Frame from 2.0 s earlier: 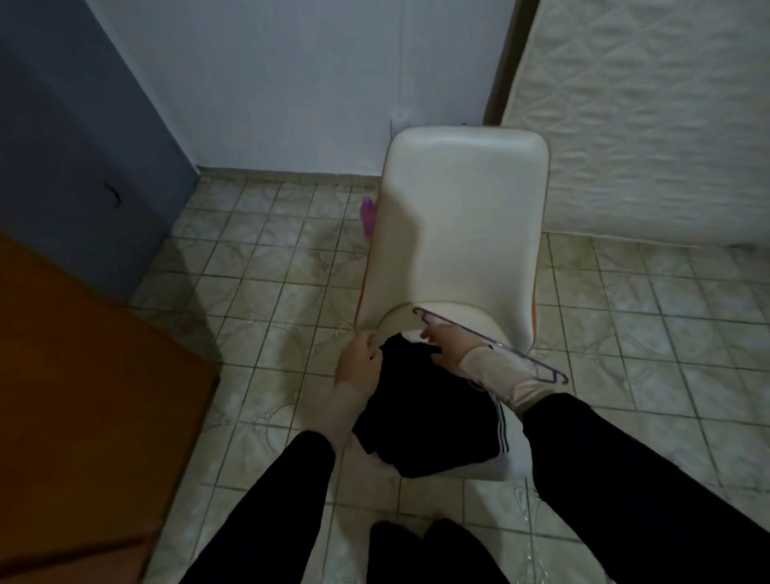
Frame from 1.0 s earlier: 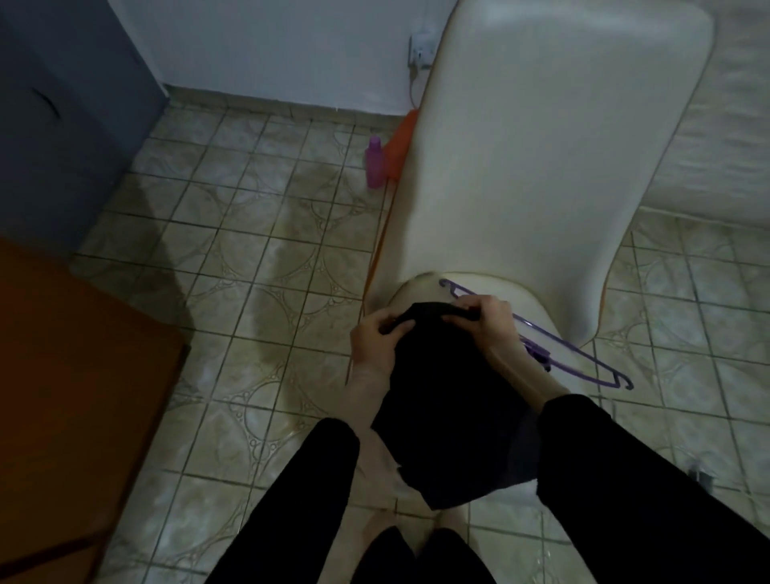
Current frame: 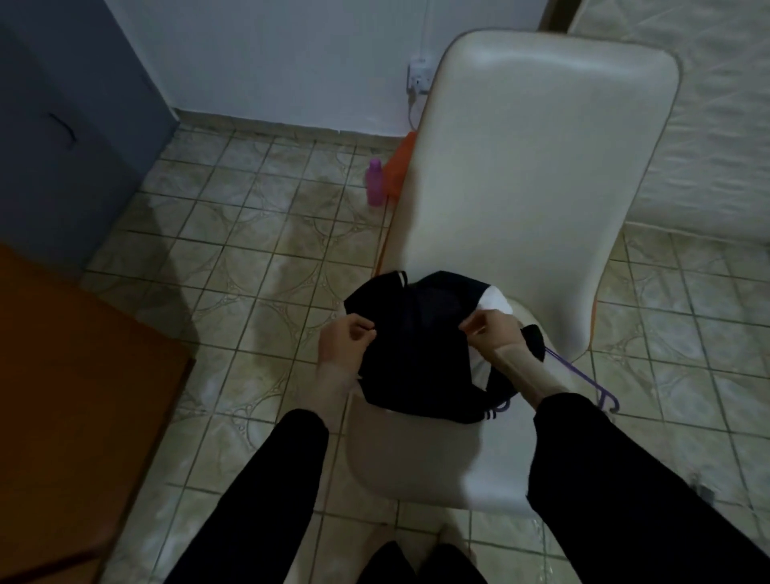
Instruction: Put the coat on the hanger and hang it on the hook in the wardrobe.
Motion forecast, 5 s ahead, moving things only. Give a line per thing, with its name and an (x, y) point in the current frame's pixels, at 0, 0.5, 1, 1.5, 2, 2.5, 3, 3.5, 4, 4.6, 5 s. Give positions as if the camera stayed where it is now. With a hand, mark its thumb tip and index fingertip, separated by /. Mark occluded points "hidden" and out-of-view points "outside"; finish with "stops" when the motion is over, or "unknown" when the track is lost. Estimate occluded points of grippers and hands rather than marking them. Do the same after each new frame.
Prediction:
black varsity jacket with white sleeves and bear patches: (423, 349) (436, 340) (426, 374) (412, 367) (405, 353) (444, 264) hidden hidden hidden hidden hidden
left hand: (371, 331)/(372, 329) (386, 332)/(370, 312) (363, 401)/(349, 389) (362, 328)/(356, 324) (351, 290)/(353, 282) (372, 43)/(373, 38) unknown
right hand: (473, 335)/(460, 328) (408, 355)/(408, 317) (414, 365)/(412, 367) (378, 311)/(372, 299) (369, 275)/(370, 267) (418, 7)/(420, 6) unknown

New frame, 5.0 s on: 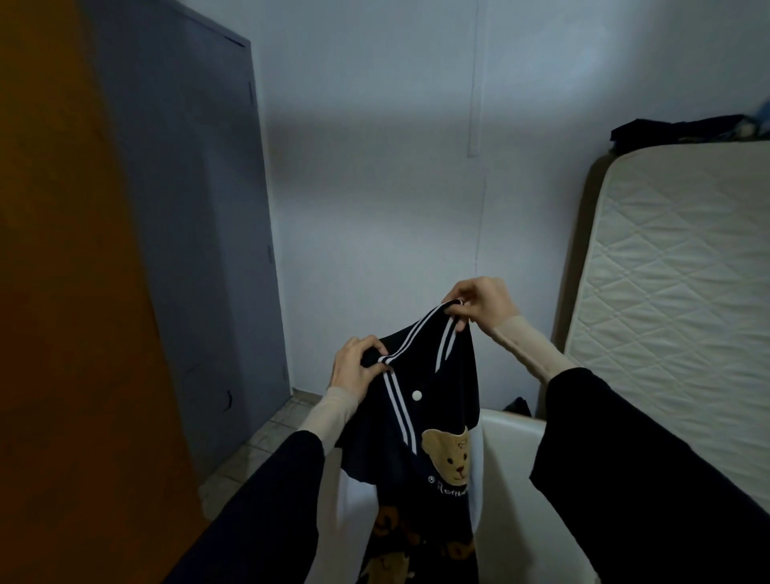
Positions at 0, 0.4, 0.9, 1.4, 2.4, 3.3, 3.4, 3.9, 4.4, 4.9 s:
black varsity jacket with white sleeves and bear patches: (419, 482) (414, 484) (423, 474) (428, 546) outside outside outside outside (454, 547) (438, 541)
purple plastic hanger: outside outside outside outside outside outside outside outside (543, 492) (517, 447)
left hand: (390, 367)/(384, 357) (370, 336)/(361, 337) (375, 304)/(380, 301) (391, 426)/(388, 407) (424, 526)/(419, 520) (442, 547)/(437, 540) (441, 543)/(437, 537) (442, 498)/(438, 494) (441, 412)/(435, 407) (425, 395)/(419, 391)
right hand: (446, 312)/(444, 310) (447, 313)/(461, 322) (473, 320)/(477, 303) (467, 412)/(475, 405) outside/(492, 574) outside outside outside (539, 489)/(521, 472) (497, 441)/(494, 437)

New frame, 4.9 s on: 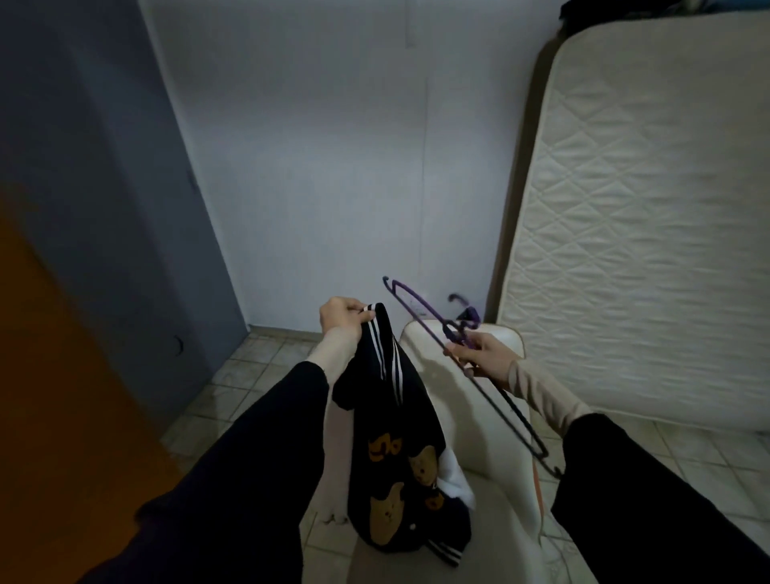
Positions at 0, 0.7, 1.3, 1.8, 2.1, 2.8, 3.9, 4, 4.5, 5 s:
black varsity jacket with white sleeves and bear patches: (395, 443) (373, 447) (377, 449) (377, 452) (381, 453) (378, 466) (370, 420) (368, 418) (357, 428) (385, 423)
purple plastic hanger: (461, 352) (463, 393) (461, 383) (444, 379) (430, 384) (419, 374) (403, 269) (406, 263) (354, 302) (370, 298)
left hand: (373, 314)/(367, 310) (342, 326)/(333, 324) (357, 331)/(353, 324) (362, 339)/(365, 333) (380, 343)/(384, 338) (383, 360)/(378, 359) (357, 272)/(358, 266) (357, 266)/(361, 255) (307, 297)/(308, 292) (321, 293)/(328, 286)
right hand: (445, 349)/(442, 345) (458, 383)/(456, 387) (457, 378)/(461, 382) (441, 376)/(446, 381) (422, 378)/(435, 384) (412, 368)/(421, 352) (387, 380)/(397, 370) (380, 383)/(390, 375) (444, 348)/(434, 351) (483, 363)/(492, 350)

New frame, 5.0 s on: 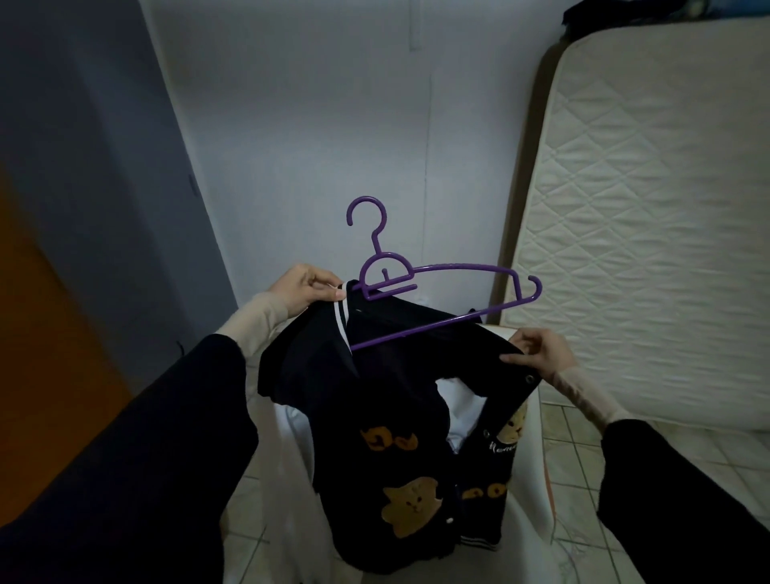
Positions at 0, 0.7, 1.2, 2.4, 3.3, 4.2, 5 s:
black varsity jacket with white sleeves and bear patches: (407, 427) (408, 434) (416, 428) (435, 419) (448, 429) (435, 408) (465, 406)
purple plastic hanger: (392, 301) (402, 349) (413, 333) (450, 314) (471, 311) (448, 300) (471, 321)
left hand: (340, 297)/(346, 290) (354, 328)/(358, 326) (375, 311)/(372, 310) (416, 297)/(416, 290) (418, 295)/(419, 270) (415, 255)/(415, 260) (441, 307)/(443, 298)
right hand: (500, 365)/(510, 352) (545, 344)/(543, 340) (537, 319)/(541, 320) (479, 297)/(482, 294) (505, 293)/(507, 289) (472, 292)/(476, 288) (497, 306)/(499, 303)

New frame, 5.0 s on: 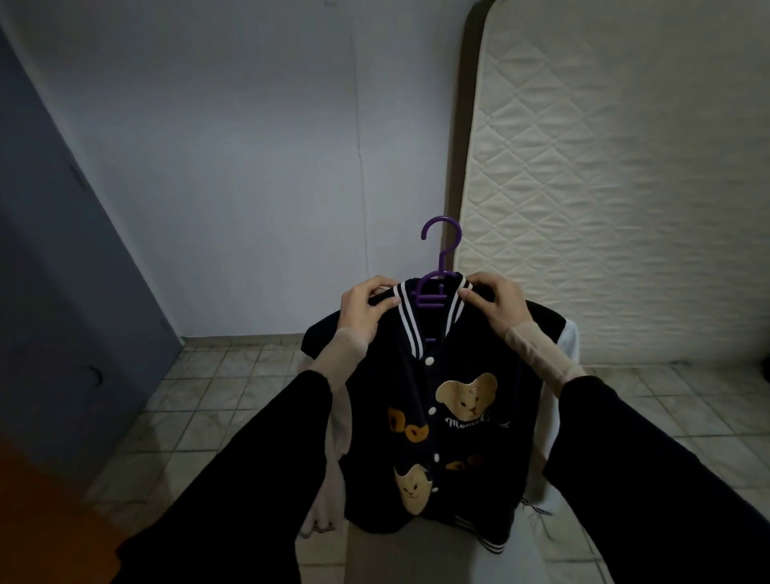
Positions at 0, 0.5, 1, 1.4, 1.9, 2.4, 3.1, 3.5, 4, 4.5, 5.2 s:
black varsity jacket with white sleeves and bear patches: (436, 407) (450, 375) (438, 368) (434, 370) (433, 374) (432, 375) stops
left hand: (397, 301)/(399, 289) (413, 290)/(412, 287) (404, 284)/(399, 284) (403, 298)/(398, 297) (397, 302)/(394, 298) (404, 336)/(402, 335) (403, 367)/(400, 372) (394, 380)/(401, 379) (403, 407)/(411, 398) (419, 386)/(422, 377) (415, 374)/(417, 372)
right hand: (458, 292)/(460, 288) (458, 284)/(458, 283) (444, 275)/(445, 276) (442, 291)/(446, 293) (445, 295)/(448, 290) (440, 338)/(437, 333) (426, 372)/(441, 375) (434, 376)/(441, 378) (441, 380)/(444, 378) (442, 382)/(444, 380) (437, 385)/(433, 374)

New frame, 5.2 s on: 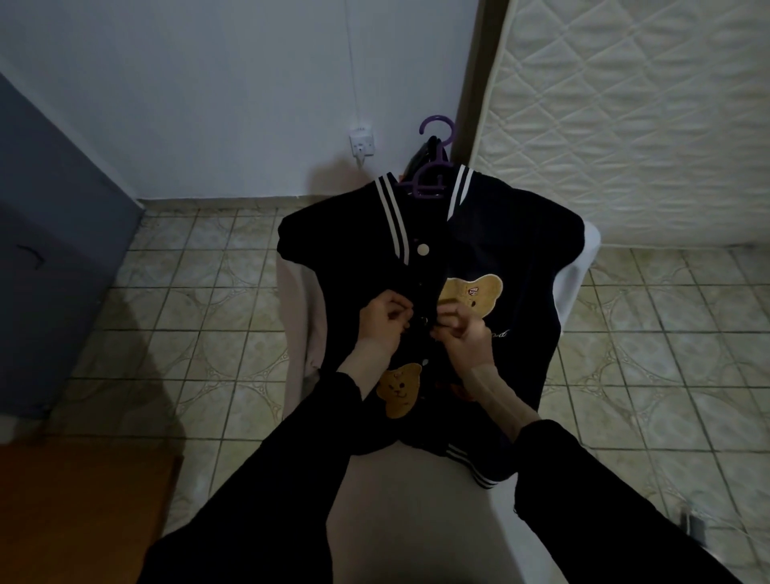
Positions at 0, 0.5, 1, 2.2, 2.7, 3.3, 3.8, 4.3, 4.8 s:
left hand: (406, 310)/(410, 306) (408, 319)/(413, 313) (409, 319)/(412, 311) (432, 336)/(419, 320) (424, 337)/(412, 328) (427, 334)/(421, 333) (396, 324)/(405, 313) (393, 274)/(402, 259) (395, 239)/(399, 224)
right hand: (439, 328)/(434, 315) (423, 336)/(431, 323) (436, 334)/(430, 321) (429, 330)/(429, 337) (429, 338)/(430, 338) (426, 332)/(430, 335) (450, 319)/(442, 313) (437, 258)/(432, 234) (437, 245)/(442, 236)

